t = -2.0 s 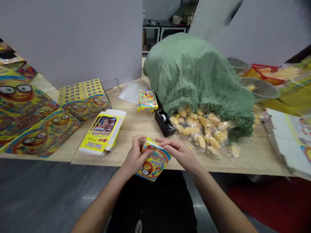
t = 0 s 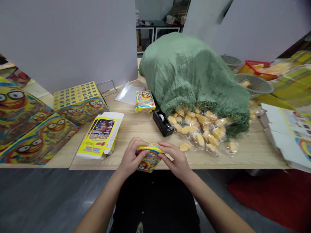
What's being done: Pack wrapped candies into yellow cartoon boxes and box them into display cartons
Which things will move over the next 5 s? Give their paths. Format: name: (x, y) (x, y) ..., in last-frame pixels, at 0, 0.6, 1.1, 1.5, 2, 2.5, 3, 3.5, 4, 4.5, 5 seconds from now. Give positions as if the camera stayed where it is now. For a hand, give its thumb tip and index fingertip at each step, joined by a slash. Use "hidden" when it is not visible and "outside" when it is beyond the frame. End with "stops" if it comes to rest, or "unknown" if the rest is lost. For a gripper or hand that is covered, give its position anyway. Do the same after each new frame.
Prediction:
yellow cartoon candy box: (149, 157) (142, 141) (143, 142) (144, 138) (145, 136) (147, 135) (145, 135) (146, 135) (139, 142) (142, 99) (144, 99)
yellow cartoon candy box: (100, 135) (100, 135) (100, 135) (100, 135) (100, 135) (100, 135) (100, 135) (100, 135) (100, 135) (97, 129) (145, 142)
black tape dispenser: (163, 122) (163, 121) (156, 125) stops
left hand: (147, 150)/(148, 146) (138, 142)/(137, 139) (137, 144)/(137, 140) (139, 142)/(139, 137) (140, 142)/(139, 138) (139, 142)/(141, 133) (140, 142)/(139, 138) (140, 144)/(144, 136) (133, 149)/(131, 131) (104, 141)/(106, 126) (138, 147)/(129, 133)
right hand: (161, 155)/(157, 148) (164, 132)/(177, 123) (166, 128)/(167, 132) (170, 136)/(169, 141) (148, 141)/(153, 123) (147, 140)/(154, 124) (150, 139)/(154, 120) (148, 138)/(153, 121) (142, 144)/(137, 129) (149, 98)/(147, 100) (160, 137)/(159, 130)

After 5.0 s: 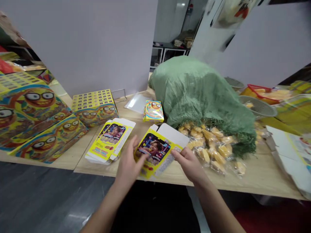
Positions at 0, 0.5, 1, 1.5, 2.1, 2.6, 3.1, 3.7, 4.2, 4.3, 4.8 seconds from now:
yellow cartoon candy box: (156, 151) (156, 169) (167, 169) (162, 185) (159, 177) (159, 182) (159, 188) (159, 165) (154, 151) (151, 150) (156, 144)
left hand: (149, 156)/(141, 141) (156, 202)/(166, 155) (164, 162)/(150, 138) (160, 161)/(155, 151) (162, 163)/(152, 148) (162, 163)/(162, 145) (165, 167)/(164, 149) (153, 155)/(154, 150) (150, 152)/(153, 146) (148, 151)/(150, 144) (152, 152)/(158, 148)
right hand: (172, 148)/(170, 141) (159, 174)/(168, 170) (177, 153)/(180, 143) (179, 154)/(170, 143) (170, 154)/(163, 149) (171, 157)/(163, 152) (170, 158)/(163, 155) (180, 155)/(176, 148) (176, 140)/(175, 142) (179, 143)/(176, 147) (173, 151)/(172, 138)

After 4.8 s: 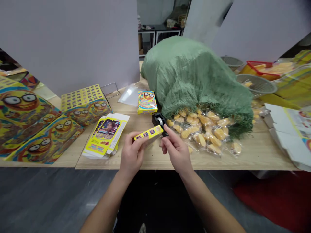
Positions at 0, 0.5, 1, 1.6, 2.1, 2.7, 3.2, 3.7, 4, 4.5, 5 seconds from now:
yellow cartoon candy box: (148, 135) (151, 136) (146, 148) (141, 146) (141, 145) (143, 149) stops
wrapped yellow candy: (190, 150) (190, 150) (190, 150) (193, 148) (179, 149) (163, 150) hidden hidden hidden hidden hidden
wrapped yellow candy: hidden hidden (185, 133) (185, 133) (185, 133) (185, 133) (185, 133) (186, 131) (178, 142) (180, 157) (180, 156)
left hand: (143, 143)/(148, 138) (146, 145)/(153, 137) (136, 145)/(138, 136) (186, 151)/(185, 149) (154, 157)/(151, 139) (152, 161)/(151, 140) (152, 158)/(151, 140) (190, 136)/(188, 125) (181, 148)/(185, 144) (195, 143)/(195, 134) (196, 160)/(197, 139)
right hand: (163, 139)/(163, 127) (155, 139)/(162, 125) (152, 157)/(148, 151) (219, 134)/(212, 131) (175, 159)/(173, 148) (162, 155)/(161, 143) (163, 146)/(158, 146) (201, 138)/(200, 138) (211, 135)/(207, 134) (224, 131)/(225, 123) (217, 135)/(212, 129)

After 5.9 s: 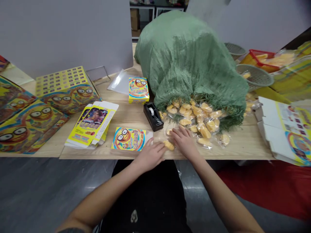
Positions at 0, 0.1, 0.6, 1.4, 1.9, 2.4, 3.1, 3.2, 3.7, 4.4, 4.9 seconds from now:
yellow cartoon candy box: (130, 140) (130, 140) (132, 140) (129, 140) (145, 143) (147, 158) (145, 156) (145, 159) (144, 157) (142, 156) (140, 125)
wrapped yellow candy: (169, 145) (170, 144) (154, 139) hidden hidden hidden hidden hidden hidden hidden hidden
left hand: (163, 158)/(168, 149) (166, 159)/(170, 149) (138, 153)/(137, 130) (139, 152)/(138, 130) (140, 138)/(137, 121) (145, 142)/(140, 130) (144, 144)/(143, 126) (144, 143)/(147, 133) (139, 141)/(141, 134) (138, 141)/(140, 135) (133, 134)/(141, 126)
right hand: (175, 137)/(170, 131) (175, 136)/(171, 131) (157, 147)/(152, 141) (140, 137)/(139, 137) (175, 130)/(174, 121) (165, 150)/(153, 139) (155, 140)/(146, 133) (156, 143)/(147, 133) (163, 145)/(159, 141) (161, 148)/(158, 142) (157, 117)/(158, 120)

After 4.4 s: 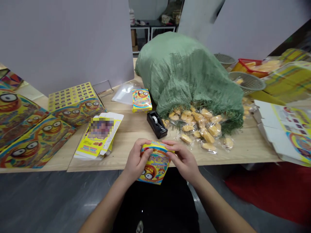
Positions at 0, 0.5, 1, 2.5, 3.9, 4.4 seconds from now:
yellow cartoon candy box: (154, 163) (148, 134) (146, 131) (143, 133) (145, 97) (145, 97)
yellow cartoon candy box: (99, 135) (99, 135) (99, 135) (99, 135) (151, 148) (153, 154)
left hand: (148, 149)/(149, 143) (141, 143)/(149, 134) (140, 138)/(145, 130) (140, 137)/(139, 123) (150, 158)/(150, 152) (152, 153)/(141, 135)
right hand: (170, 155)/(167, 149) (163, 125)/(163, 128) (166, 133)/(166, 138) (149, 135)/(142, 125) (155, 147)/(163, 143) (163, 142)/(169, 129)

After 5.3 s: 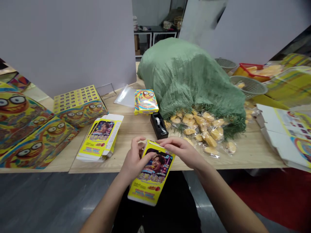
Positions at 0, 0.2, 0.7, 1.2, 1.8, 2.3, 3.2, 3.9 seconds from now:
yellow cartoon candy box: (152, 173) (153, 172) (153, 177) (152, 156) (145, 140) (140, 136) (144, 136) (136, 151)
left hand: (152, 152)/(144, 141) (155, 155)/(145, 141) (151, 153)/(154, 143) (143, 147)/(141, 141) (142, 148)/(145, 140) (139, 143)/(140, 135) (140, 145)/(145, 135) (144, 156)/(146, 147)
right hand: (165, 147)/(158, 144) (161, 146)/(155, 142) (167, 152)/(160, 142) (188, 147)/(185, 142) (165, 127)/(165, 131) unknown

